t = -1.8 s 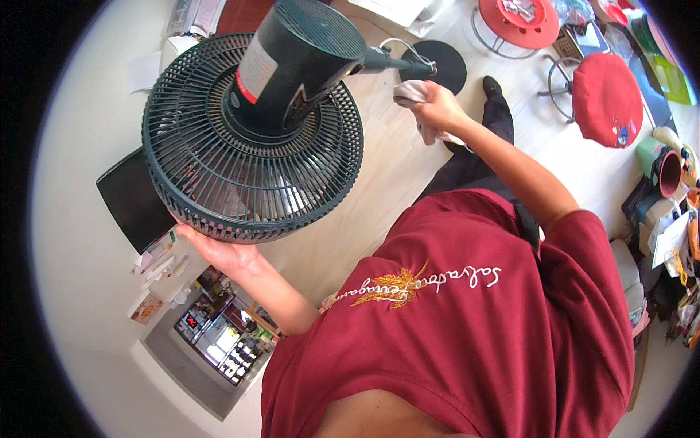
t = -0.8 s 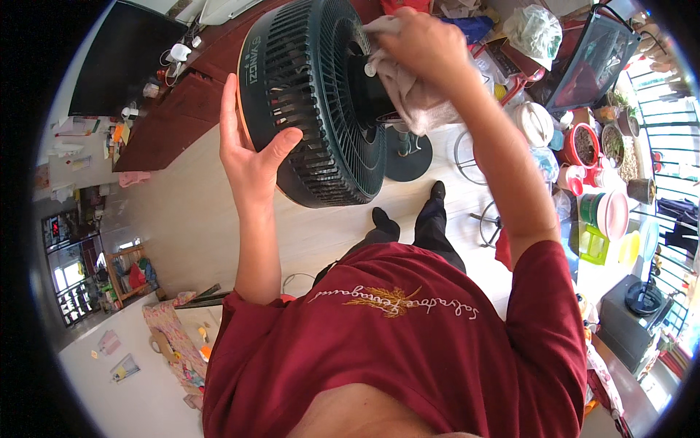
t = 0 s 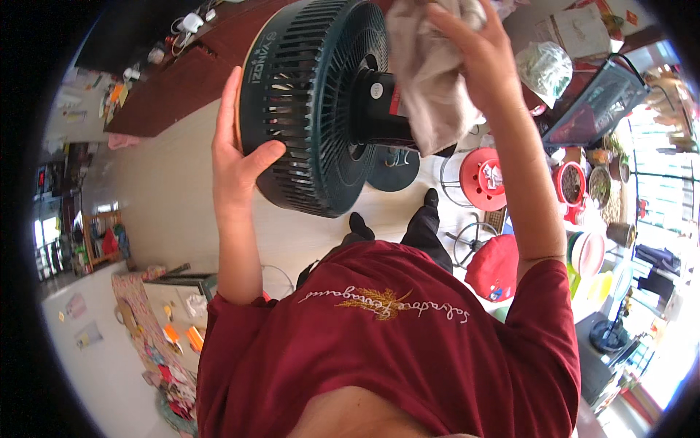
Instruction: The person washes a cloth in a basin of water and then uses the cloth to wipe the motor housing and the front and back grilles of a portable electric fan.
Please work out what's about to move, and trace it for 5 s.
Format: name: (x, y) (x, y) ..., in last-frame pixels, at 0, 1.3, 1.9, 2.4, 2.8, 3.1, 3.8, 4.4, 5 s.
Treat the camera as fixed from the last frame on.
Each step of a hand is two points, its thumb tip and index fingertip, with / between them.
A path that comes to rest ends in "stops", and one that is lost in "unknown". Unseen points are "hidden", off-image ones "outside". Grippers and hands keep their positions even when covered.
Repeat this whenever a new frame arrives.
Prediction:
dark green pedestal fan: (339, 107) (327, 120) (310, 125) (329, 120) (326, 120) (303, 126) (328, 114) (327, 107) (329, 121)
off-white cleaning cloth: (429, 74) (361, 73) (370, 65) (369, 74) (369, 69) (353, 101) (388, 74) (377, 79) (337, 45)
left hand: (282, 139)/(241, 70) (396, 136)/(385, 135) (388, 137)/(387, 130) (388, 132)/(392, 124) (384, 123)/(387, 119) (385, 125)/(385, 121) (385, 129)/(386, 122) (384, 119)/(386, 116) (377, 127)/(378, 123)
right hand: (427, 19)/outside (376, 76)/(371, 72) (377, 119)/(348, 116) (389, 84)/(373, 76) (372, 76)/(364, 71) (359, 105)/(340, 92) (388, 69)/(380, 61) (380, 99)/(374, 83) (331, 59)/(329, 30)

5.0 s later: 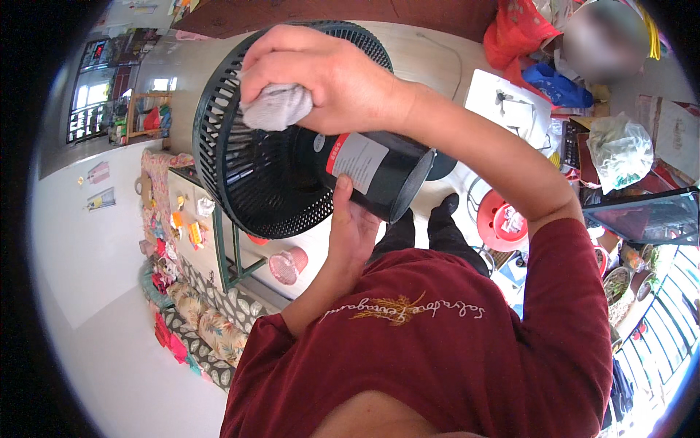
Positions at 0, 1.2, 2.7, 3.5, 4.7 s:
dark green pedestal fan: (301, 148) (306, 128) (312, 126) (316, 125) (302, 128)
off-white cleaning cloth: (277, 106) (369, 59) (376, 81) (410, 119) (359, 97)
left hand: (336, 173)/(361, 154) (254, 129)/(221, 62) (245, 144)/(210, 83) (248, 141)/(216, 78) (246, 142)/(215, 81)
right hand: (279, 113)/(252, 103) (376, 81)/(377, 53) (361, 74)/(364, 54) (405, 112)/(402, 101) (366, 133)/(343, 92)

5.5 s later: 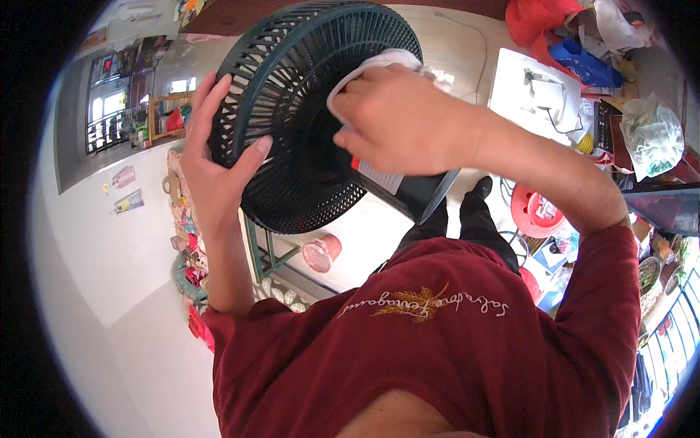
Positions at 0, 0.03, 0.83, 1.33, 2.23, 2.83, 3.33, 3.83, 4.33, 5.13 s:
dark green pedestal fan: (310, 126) (307, 127) (328, 131) (290, 147) (310, 146) (291, 155) (302, 156) (308, 151) (288, 151) (316, 150)
off-white cleaning cloth: (388, 64) (386, 62) (398, 91) (374, 74) (503, 162) (400, 170) (400, 156) (433, 186) (385, 187) (570, 228)
left hand: (263, 141)/(228, 79) (263, 140)/(228, 79) (264, 141)/(231, 79) (262, 129)/(232, 73) (247, 129)/(223, 73) (251, 148)/(224, 82) (252, 151)/(221, 82) (246, 152)/(215, 82) stops
right hand: (349, 142)/(357, 119) (347, 151)/(352, 127) (396, 93)/(393, 102) (346, 194)/(343, 158) (617, 220)/(525, 89) (318, 125)/(313, 108) (324, 194)/(346, 181) (361, 98)/(328, 104) (301, 189)/(306, 174) (586, 271)/(593, 246)

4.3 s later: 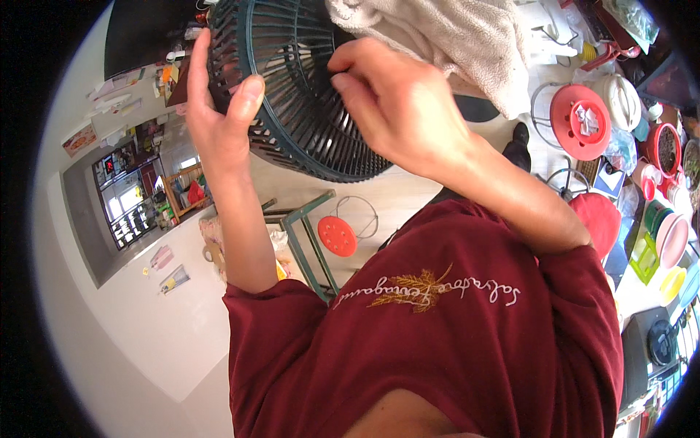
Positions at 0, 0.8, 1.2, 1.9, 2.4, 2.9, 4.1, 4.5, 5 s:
dark green pedestal fan: (312, 74) (346, 60) (342, 65) (337, 64) (318, 47) (332, 66) (331, 59) (329, 54) (320, 47)
off-white cleaning cloth: (448, 38) (629, 71) (566, 170) (420, 119) (382, 93) (413, 113) (399, 131) (362, 115) (361, 105)
left hand: (254, 76)/(210, 34) (256, 77)/(211, 36) (238, 87)/(204, 40) (228, 86)/(200, 44) (224, 77)/(201, 40) (218, 81)/(199, 43) (223, 84)/(199, 47) (232, 88)/(197, 53) (221, 87)/(199, 53)
right hand: (342, 86)/(343, 61) (666, 105)/(656, 70) (568, 176)/(566, 139) (381, 134)/(385, 120) (353, 144)/(342, 132) (394, 125)/(391, 100) (368, 165)/(364, 149) (343, 155)/(332, 139) (337, 157)/(324, 136)

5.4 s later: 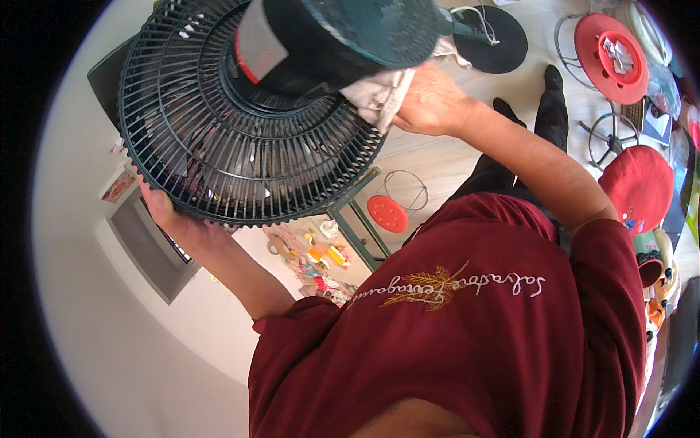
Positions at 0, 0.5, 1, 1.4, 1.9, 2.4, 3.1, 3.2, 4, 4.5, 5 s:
off-white cleaning cloth: (381, 93) (412, 96) (390, 96) (392, 68) (415, 66) (378, 64) (398, 60) (382, 60) (397, 65) (401, 65) (415, 71)
left hand: (152, 191)/(149, 150) (141, 195)/(144, 158) (140, 192)/(151, 151) (141, 191)/(151, 148) (143, 193)/(150, 159) (143, 193)/(151, 159) (143, 194)/(151, 157) (144, 194)/(153, 155) (138, 203)/(145, 162) (144, 202)/(150, 162) (147, 204)/(152, 162)
right hand: (366, 113)/(353, 92) (380, 141)/(368, 116) (356, 139)/(351, 114) (364, 96)/(359, 81) (389, 84)/(373, 65) (372, 86)/(362, 76) (384, 78)/(363, 67) (373, 76)/(355, 66) (386, 89)/(375, 73) (386, 92)/(380, 73) (395, 88)/(382, 74)

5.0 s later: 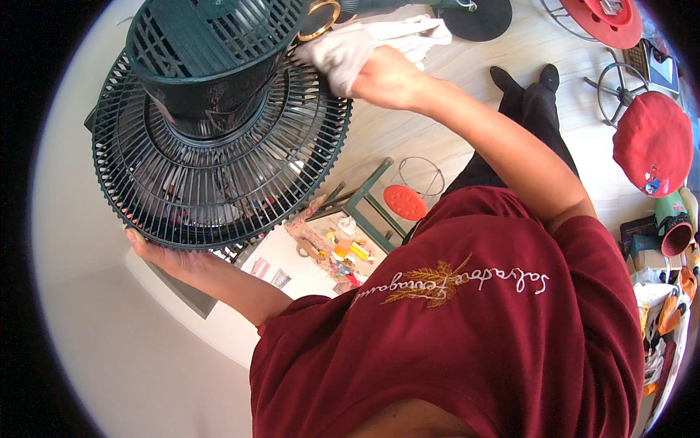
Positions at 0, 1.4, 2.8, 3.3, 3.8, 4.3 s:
dark green pedestal fan: (217, 123) (225, 113) (223, 100) (211, 101) stops
off-white cleaning cloth: (355, 49) (454, 85) (550, 66) (287, 125) (312, 124) (271, 122)
left hand: (128, 232)/(131, 196) (131, 230)/(137, 191) (135, 214)/(135, 184) (146, 226)/(152, 176) (144, 210)/(151, 170) (145, 215)/(153, 172)
right hand: (337, 72)/(323, 62) (475, 42)/(431, 45) (558, 64)/(548, 54) (289, 159)/(278, 132) (271, 154)/(264, 123) (280, 169)/(267, 140)

